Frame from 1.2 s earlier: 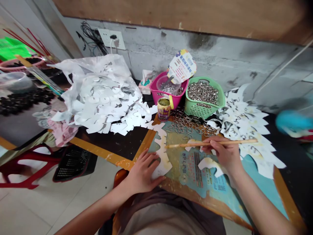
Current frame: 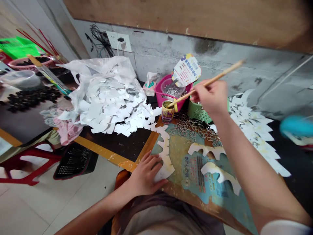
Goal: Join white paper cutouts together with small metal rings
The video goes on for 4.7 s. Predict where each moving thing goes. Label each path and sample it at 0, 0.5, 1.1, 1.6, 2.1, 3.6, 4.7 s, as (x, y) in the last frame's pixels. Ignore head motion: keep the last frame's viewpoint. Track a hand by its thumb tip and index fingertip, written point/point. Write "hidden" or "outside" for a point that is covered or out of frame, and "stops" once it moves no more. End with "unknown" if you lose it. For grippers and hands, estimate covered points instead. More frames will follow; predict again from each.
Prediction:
long wooden glue brush: (205, 84) (213, 132) (208, 140) (204, 139) (205, 135) (197, 164) (209, 153)
left hand: (166, 180)/(165, 167) (166, 179)/(165, 167) (165, 179)/(165, 168) (165, 179)/(165, 168) (166, 179)/(165, 167) (162, 140)/(163, 134) (162, 140)/(163, 135)
right hand: (194, 87)/(192, 91) (208, 130)/(205, 130) (206, 142)/(201, 142) (202, 136)/(199, 137) (200, 133)/(196, 133) (195, 169)/(188, 167) (208, 150)/(205, 146)

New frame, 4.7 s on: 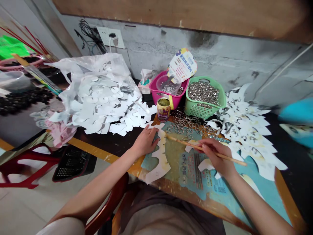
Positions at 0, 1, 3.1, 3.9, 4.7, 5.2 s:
long wooden glue brush: (205, 150) (202, 159) (299, 201) (244, 163) (188, 83) (213, 120)
notched white paper cutout: (161, 152) (161, 151) (176, 152) (176, 155) stops
notched white paper cutout: hidden hidden hidden hidden (142, 137) (147, 148)
left hand: (159, 139)/(160, 133) (158, 139)/(160, 133) (200, 184)/(193, 174) (134, 129)/(132, 122) (139, 140)/(141, 131) (148, 158)/(147, 148)
right hand: (205, 147)/(201, 143) (207, 155)/(203, 156) (270, 204)/(280, 198) (258, 170)/(254, 164) (181, 78)/(182, 89) (226, 111)/(220, 117)

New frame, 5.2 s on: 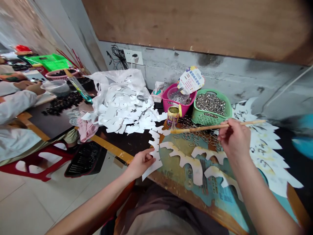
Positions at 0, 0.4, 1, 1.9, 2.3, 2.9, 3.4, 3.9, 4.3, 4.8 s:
long wooden glue brush: (218, 127) (203, 151) (176, 170) (178, 200) (182, 204) (208, 181) (202, 164) (206, 164) (204, 168) (203, 168)
left hand: (157, 158)/(156, 150) (152, 166)/(154, 160) (154, 171)/(155, 158) (152, 172)/(153, 162) (151, 172)/(154, 162) (150, 172)/(153, 162) stops
right hand: (229, 119)/(224, 125) (206, 150)/(200, 146) (173, 165)/(168, 167) (183, 210)/(170, 203) (183, 208)/(173, 198) (206, 177)/(198, 172) (197, 159)/(190, 159) (201, 159)/(195, 162) (203, 162)/(195, 165) (202, 164)/(194, 165)

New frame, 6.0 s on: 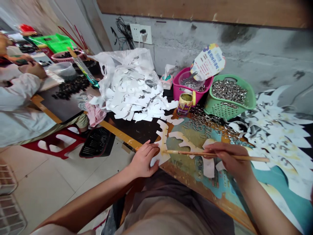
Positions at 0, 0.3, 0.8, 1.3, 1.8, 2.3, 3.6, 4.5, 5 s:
long wooden glue brush: (215, 155) (215, 152) (214, 152) (214, 153) (212, 148) (208, 147) (212, 148) (212, 152) (210, 148)
notched white paper cutout: (163, 140) (163, 140) (163, 140) (163, 140) (163, 140) (163, 140) (162, 140) (162, 153) (162, 152)
left hand: (156, 161)/(161, 152) (156, 161)/(161, 152) (156, 161)/(161, 152) (156, 161)/(161, 152) (156, 161)/(161, 152) (156, 161)/(160, 152) (157, 159)/(158, 158) (155, 156)/(159, 154) (156, 151)/(158, 149)
right hand: (213, 150)/(205, 148) (213, 147)/(205, 144) (214, 148)/(207, 146) (212, 148)/(205, 146) (211, 146)/(204, 141) (205, 145)/(197, 142) (210, 144)/(203, 140) (210, 149)/(202, 145) (208, 145)/(202, 140)

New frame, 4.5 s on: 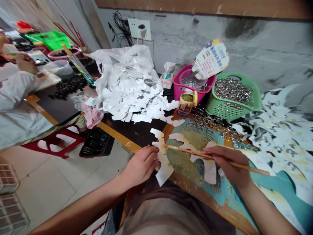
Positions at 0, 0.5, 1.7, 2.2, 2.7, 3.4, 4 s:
long wooden glue brush: (216, 159) (214, 154) (203, 158) (209, 160) (214, 160) (210, 144) (204, 133)
left hand: (155, 160)/(159, 158) (156, 155)/(158, 152) stops
right hand: (213, 155)/(205, 151) (212, 150)/(205, 146) (198, 154)/(190, 148) (204, 154)/(195, 148) (212, 154)/(204, 149) (209, 140)/(201, 136) (203, 130)/(196, 127)

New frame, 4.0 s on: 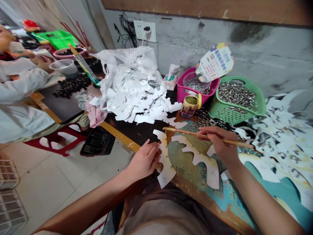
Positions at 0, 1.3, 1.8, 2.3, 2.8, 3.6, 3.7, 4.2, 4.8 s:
long wooden glue brush: (208, 137) (223, 145) (233, 147) (227, 151) (214, 148) (155, 150) (151, 153) (171, 159) (179, 157)
pink and grey rag: (94, 113) (81, 107) (37, 104) (129, 124) (138, 128) (137, 126) (139, 125) (144, 124) (147, 130)
left hand: (158, 156)/(161, 155) (96, 106)/(82, 100) (41, 93)/(36, 89) (121, 111)/(123, 108) (146, 113)/(138, 113) (142, 126)/(147, 123) (143, 126)/(149, 124) (144, 127)/(148, 123) (227, 172)/(223, 167)
right hand: (208, 133)/(201, 130) (217, 139)/(216, 133) (228, 142)/(224, 136) (221, 144)/(216, 140) (207, 142)/(202, 137) (148, 148)/(145, 145) (150, 158)/(146, 153) (189, 182)/(177, 165) outside

